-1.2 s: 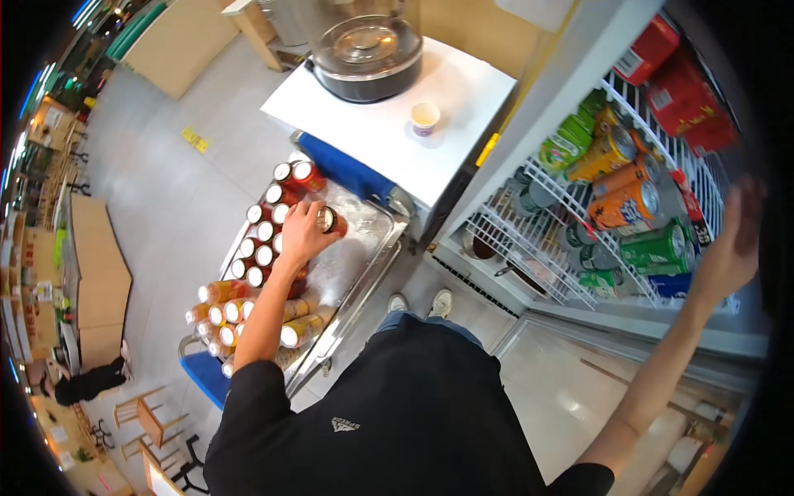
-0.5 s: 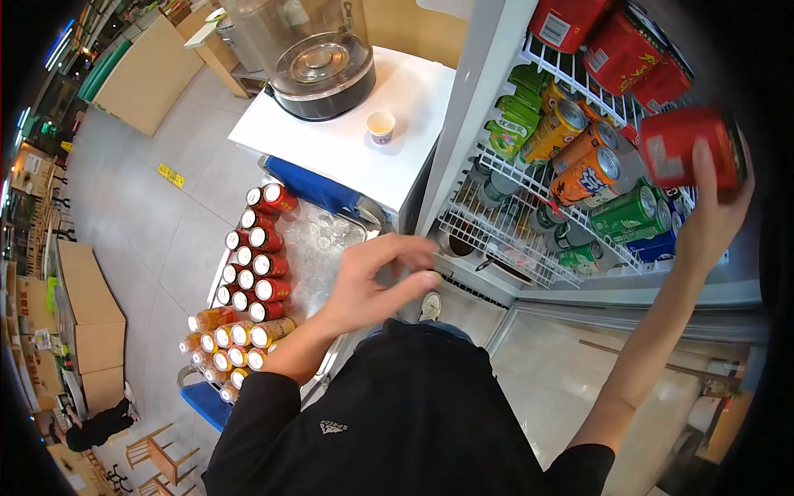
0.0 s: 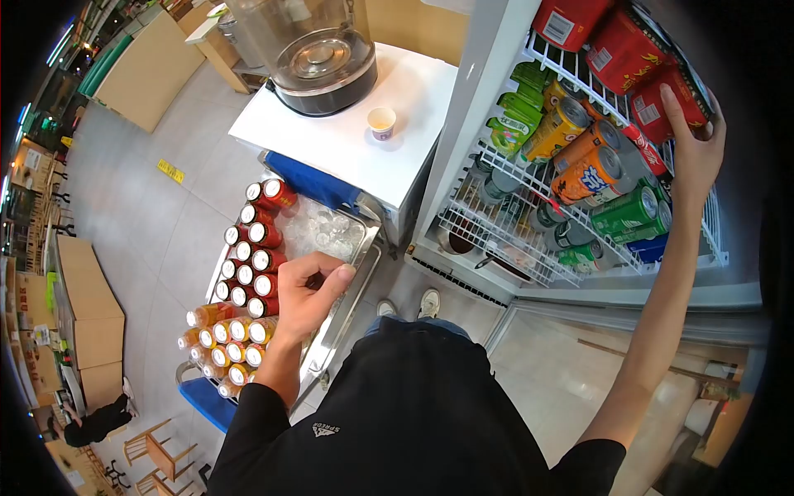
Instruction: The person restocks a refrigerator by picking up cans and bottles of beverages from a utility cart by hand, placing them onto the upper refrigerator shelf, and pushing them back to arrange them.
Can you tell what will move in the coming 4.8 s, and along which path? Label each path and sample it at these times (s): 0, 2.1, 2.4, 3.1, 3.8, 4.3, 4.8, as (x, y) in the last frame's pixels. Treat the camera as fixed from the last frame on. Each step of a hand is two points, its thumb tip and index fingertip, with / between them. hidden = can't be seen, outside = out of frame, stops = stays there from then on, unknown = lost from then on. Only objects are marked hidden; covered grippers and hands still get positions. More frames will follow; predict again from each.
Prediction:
red herbal tea can: (279, 195) (279, 195) (279, 195) (279, 195) (282, 193) (333, 214) (707, 182)

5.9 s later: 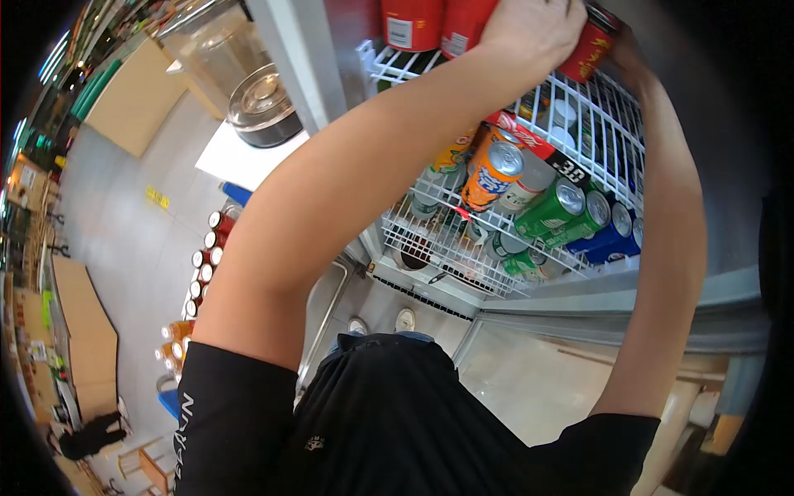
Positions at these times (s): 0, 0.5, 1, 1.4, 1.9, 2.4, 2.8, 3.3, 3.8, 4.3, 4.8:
red herbal tea can: hidden hidden (226, 304) (226, 304) (227, 303) (227, 301) (260, 297) (584, 202) (543, 52) (538, 40) (538, 40)
red herbal tea can: hidden hidden hidden hidden hidden hidden hidden hidden hidden (207, 314) (246, 293)
left hand: (561, 25)/outside (561, 93)/(571, 66) (254, 271)/(247, 263) (239, 321)/(223, 307) (236, 305)/(215, 304) (233, 302)/(216, 301) (267, 311)/(244, 286) (260, 287)/(246, 265) (234, 323)/(219, 311) (222, 318)/(218, 317) (248, 309)/(235, 280)
right hand: (592, 26)/(593, 19) (612, 33)/(615, 23) (654, 115)/(659, 96) (427, 264)/(427, 250) (324, 314)/(321, 301) (318, 324)/(317, 312) (301, 325)/(293, 282) (528, 188)/(610, 166) (526, 55)/(552, 41) (553, 90)/(567, 73) (421, 211)/(424, 174)

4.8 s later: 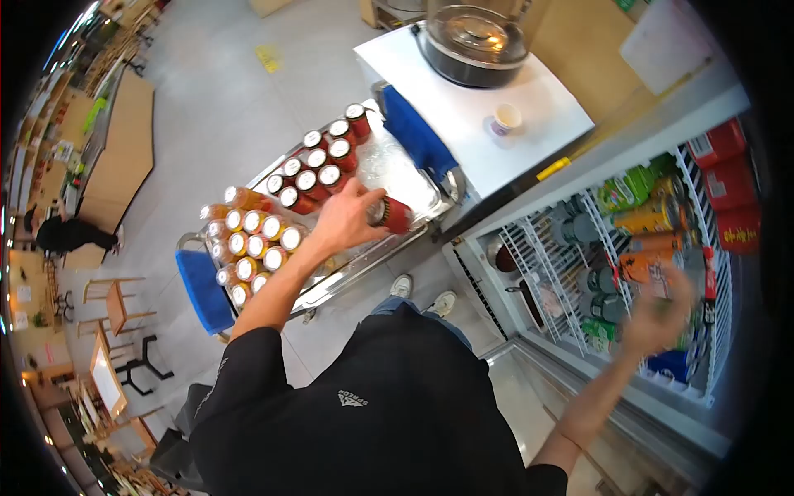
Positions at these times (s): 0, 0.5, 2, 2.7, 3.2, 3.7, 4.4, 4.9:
red herbal tea can: (390, 215) (686, 330) (758, 243) hidden hidden hidden hidden hidden
red herbal tea can: hidden hidden (544, 217) hidden (756, 239) hidden hidden hidden
red herbal tea can: hidden hidden hidden hidden hidden (343, 153) (376, 160) (693, 309)
left hand: (381, 232)/(383, 194) (423, 169)/(421, 141) (526, 239)/(542, 169) unknown
right hand: (644, 278)/(667, 259) (661, 316)/(706, 321) (742, 249)/(742, 251) unknown

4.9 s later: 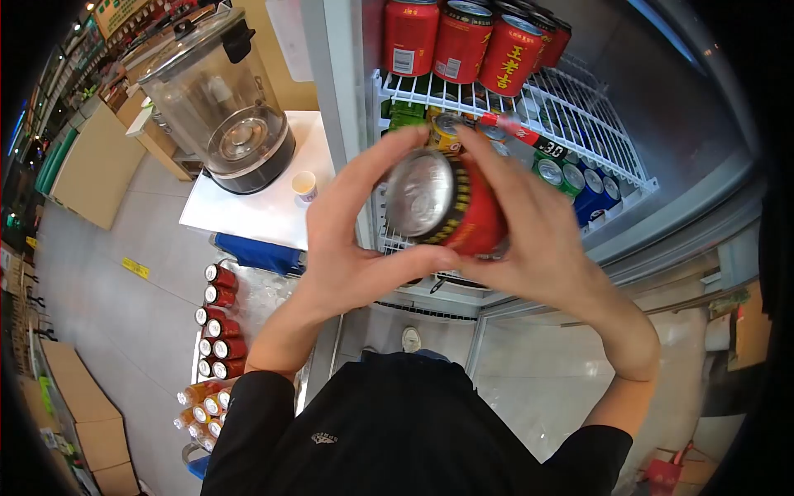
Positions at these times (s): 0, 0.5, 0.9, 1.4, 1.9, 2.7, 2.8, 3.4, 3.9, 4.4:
red herbal tea can: (447, 202) (571, 66) hidden hidden hidden hidden hidden hidden hidden hidden
red herbal tea can: (221, 277) (221, 277) (222, 283) (226, 279) (255, 238) (612, 82) (601, 79) hidden hidden hidden
red herbal tea can: (220, 295) (220, 295) (220, 295) (220, 295) (220, 295) (220, 295) (220, 295) (220, 295) (223, 298) (237, 302)
left hand: (442, 258)/(403, 144) (255, 257)/(248, 252) (221, 273)/(208, 263) (227, 274)/(216, 261) (250, 258)/(242, 232) (389, 250)/(386, 207) (359, 269)/(354, 235) (261, 316)/(252, 307) (226, 296)/(208, 279) (241, 306)/(226, 288)
right hand: (452, 255)/(462, 140) (556, 63)/(570, 58) (573, 77)/(587, 63) (570, 120)/(576, 106) (565, 119)/(571, 100) (595, 76)/(613, 73) (585, 72)/(598, 70) (589, 64)/(587, 56) (598, 143)/(593, 139) (596, 144)/(592, 130)

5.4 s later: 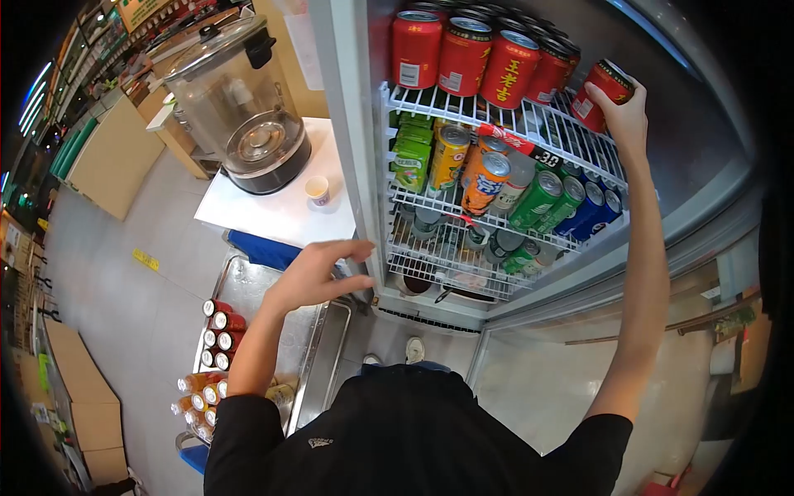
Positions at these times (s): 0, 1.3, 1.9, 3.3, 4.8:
red herbal tea can: (217, 310) (221, 304) (480, 183) (561, 50) hidden
left hand: (367, 283)/(368, 246) (224, 301)/(209, 290) (469, 213)/(480, 154) (561, 50)/(565, 29) (586, 103)/(583, 81)
right hand: (587, 85)/(625, 81) (577, 137)/(572, 133) (580, 139)/(585, 122) (573, 140)/(581, 131) (571, 136)/(572, 135)

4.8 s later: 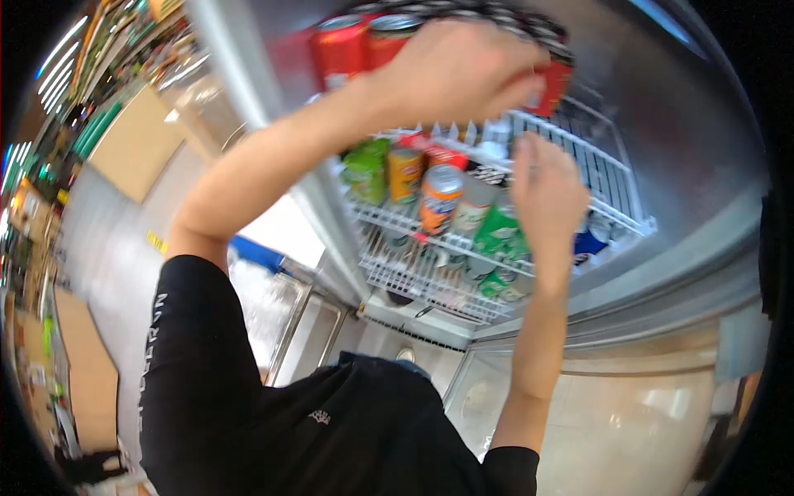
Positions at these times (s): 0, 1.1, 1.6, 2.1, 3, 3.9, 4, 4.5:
red herbal tea can: hidden (216, 330) (245, 309) (388, 239) (489, 70) (507, 58) stops
red herbal tea can: hidden (203, 309) (203, 309) (203, 309) (208, 289) (464, 66) (486, 76) (484, 71)
left hand: (525, 98)/(528, 70) (224, 328)/(204, 323) (251, 316)/(235, 297) (236, 268)/(221, 249) (211, 298)/(196, 280) (467, 87)/(487, 23) (484, 95)/(501, 37) (499, 72)/(498, 26)
right hand: (523, 146)/(530, 144) (330, 342)/(327, 321) (301, 344)/(294, 310) (360, 267)/(428, 205) (464, 81)/(534, 53) (523, 84)/(542, 26) (519, 90)/(539, 29) (525, 85)/(548, 30)

